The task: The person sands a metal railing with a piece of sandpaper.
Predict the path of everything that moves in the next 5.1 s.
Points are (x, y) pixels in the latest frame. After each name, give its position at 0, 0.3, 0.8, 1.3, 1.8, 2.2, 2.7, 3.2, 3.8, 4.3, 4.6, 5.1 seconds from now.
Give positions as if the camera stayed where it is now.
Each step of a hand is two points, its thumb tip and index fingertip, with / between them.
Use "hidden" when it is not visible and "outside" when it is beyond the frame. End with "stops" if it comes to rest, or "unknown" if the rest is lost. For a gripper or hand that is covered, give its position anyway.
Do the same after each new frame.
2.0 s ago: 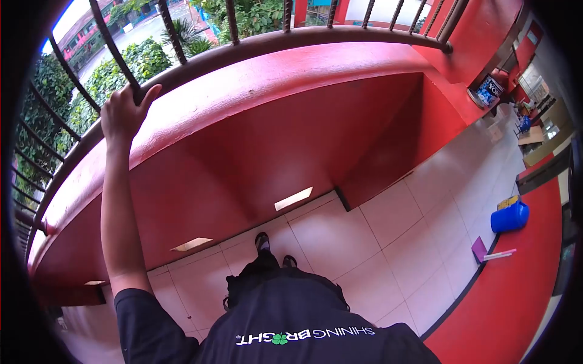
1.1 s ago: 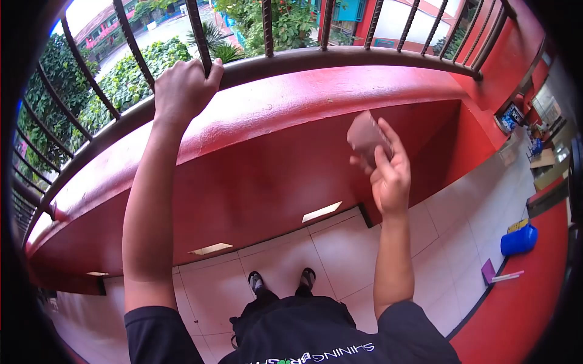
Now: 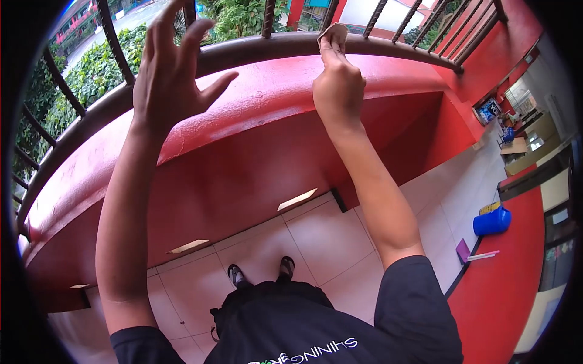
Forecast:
folded brown sandpaper: (332, 34) (327, 37) (301, 26) (293, 28) (286, 30) (290, 29) (315, 34) (273, 41) (327, 48) (335, 44) (310, 30) (288, 31)
left hand: (232, 62)/(210, 13) (233, 43)/(191, 57) (221, 38)/(189, 58) (221, 38)/(189, 58) (221, 40)/(193, 56) (219, 39)/(193, 55) stops
right hand: (344, 61)/(334, 35) (332, 65)/(318, 38) (302, 53)/(297, 32) (310, 43)/(295, 27) (303, 44)/(282, 26) (298, 52)/(282, 33) (296, 61)/(306, 36) (266, 75)/(270, 40) (298, 67)/(316, 48) (309, 56)/(316, 47) (305, 54)/(305, 31) (290, 51)/(282, 37)

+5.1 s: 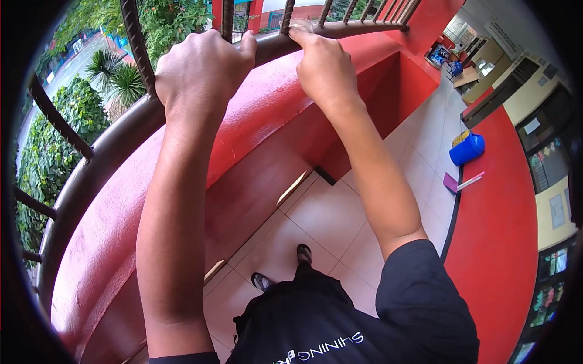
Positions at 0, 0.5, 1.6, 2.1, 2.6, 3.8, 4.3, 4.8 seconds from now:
folded brown sandpaper: (302, 27) (309, 25) (304, 33) (317, 32) (300, 46) (341, 43) (291, 64) (322, 52)
left hand: (250, 35)/(211, 58) (251, 35)/(214, 57) (251, 37)/(212, 58) (250, 37)/(209, 60) (251, 35)/(205, 63) (239, 39)/(198, 64) (246, 38)/(203, 70) (252, 37)/(202, 68)
right hand: (309, 45)/(293, 33) (325, 41)/(303, 24) (318, 49)/(296, 27) (313, 57)/(306, 28) (310, 74)/(307, 33) (336, 44)/(339, 32) (310, 52)/(297, 45) (310, 45)/(300, 37)

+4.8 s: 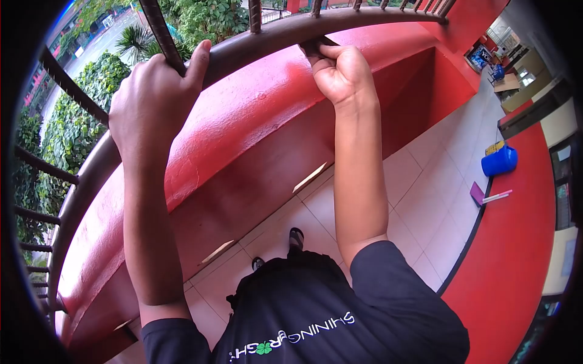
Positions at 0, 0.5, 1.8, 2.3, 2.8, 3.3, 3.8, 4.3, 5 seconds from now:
folded brown sandpaper: (316, 48) (236, 87) (343, 35) (320, 44) (232, 87) (263, 67) (228, 94) (345, 42) (280, 27)
left hand: (207, 46)/(166, 85) (207, 47)/(164, 82) (195, 46)/(158, 85) (198, 49)/(158, 84) (188, 49)/(167, 80) (192, 49)/(176, 84) (190, 42)/(177, 77) (189, 46)/(172, 73) (191, 42)/(165, 70)
right hand: (299, 40)/(289, 30) (252, 66)/(234, 54) (359, 33)/(354, 23) (308, 46)/(300, 36) (257, 67)/(251, 54) (254, 60)/(246, 51) (228, 80)/(220, 65) (357, 47)/(356, 38) (288, 57)/(277, 19)

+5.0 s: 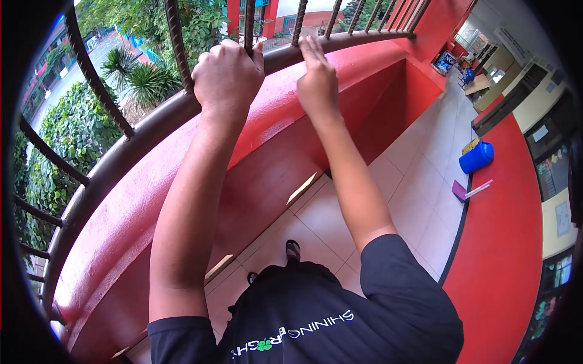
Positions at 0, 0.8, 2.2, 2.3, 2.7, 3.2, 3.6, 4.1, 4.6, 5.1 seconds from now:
folded brown sandpaper: (310, 44) (308, 43) (326, 39) (308, 48) (309, 58) (347, 44) (272, 61) (341, 48) (315, 66) (303, 35)
left hand: (259, 42)/(228, 60) (253, 43)/(232, 59) (251, 45)/(231, 61) (252, 45)/(232, 61) (251, 47)/(229, 59) (228, 64)/(212, 52) (144, 93)/(92, 98) (132, 98)/(91, 102) (128, 99)/(92, 103) (127, 102)/(93, 105)
right hand: (315, 64)/(307, 38) (317, 52)/(302, 35) (316, 52)/(316, 36) (306, 63)/(306, 45) (316, 69)/(317, 54) (315, 58)/(318, 44) (273, 80)/(273, 59) (326, 53)/(327, 46) (324, 55)/(314, 50) (317, 47)/(303, 38)

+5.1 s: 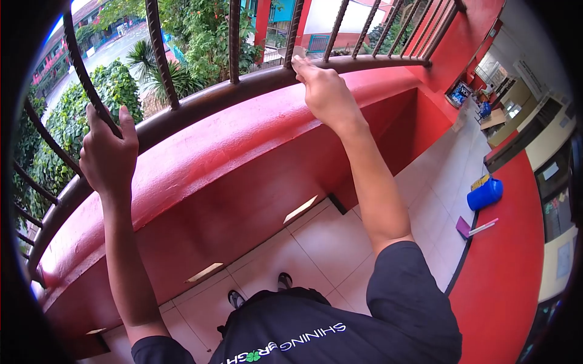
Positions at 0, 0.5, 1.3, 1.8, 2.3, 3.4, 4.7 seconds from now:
folded brown sandpaper: (299, 56) (301, 57) (303, 60) (302, 56) (325, 61) (337, 172) (326, 65)
left hand: (122, 110)/(95, 107) (121, 110)/(96, 105) (122, 111)/(98, 105) (122, 111)/(98, 105) (121, 112)/(99, 105) (314, 182)/(321, 181) (202, 124)/(197, 115)
right hand: (312, 70)/(299, 60) (304, 70)/(295, 63) (303, 76)/(302, 66) (312, 72)/(302, 62) (343, 60)/(336, 62) (354, 173)/(347, 168) (334, 75)/(326, 62)

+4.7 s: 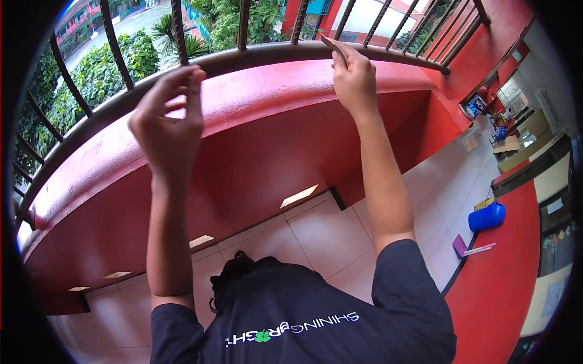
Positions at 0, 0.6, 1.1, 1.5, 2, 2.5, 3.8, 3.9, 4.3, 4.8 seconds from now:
folded brown sandpaper: (329, 43) (315, 39) (304, 45) (323, 41) (321, 40) (329, 44) (316, 40) stops
left hand: (199, 73)/(197, 66) (209, 48)/(175, 70) (210, 50)/(175, 68) (212, 49)/(175, 68) (214, 52)/(174, 68) stops
right hand: (335, 53)/(330, 41) (323, 50)/(315, 36) (310, 53)/(308, 41) (321, 52)/(320, 40) (318, 49)/(318, 37) (323, 58)/(325, 45) (319, 40)/(320, 36) (314, 38)/(315, 34) (316, 37)/(320, 36) (320, 55)/(322, 44)

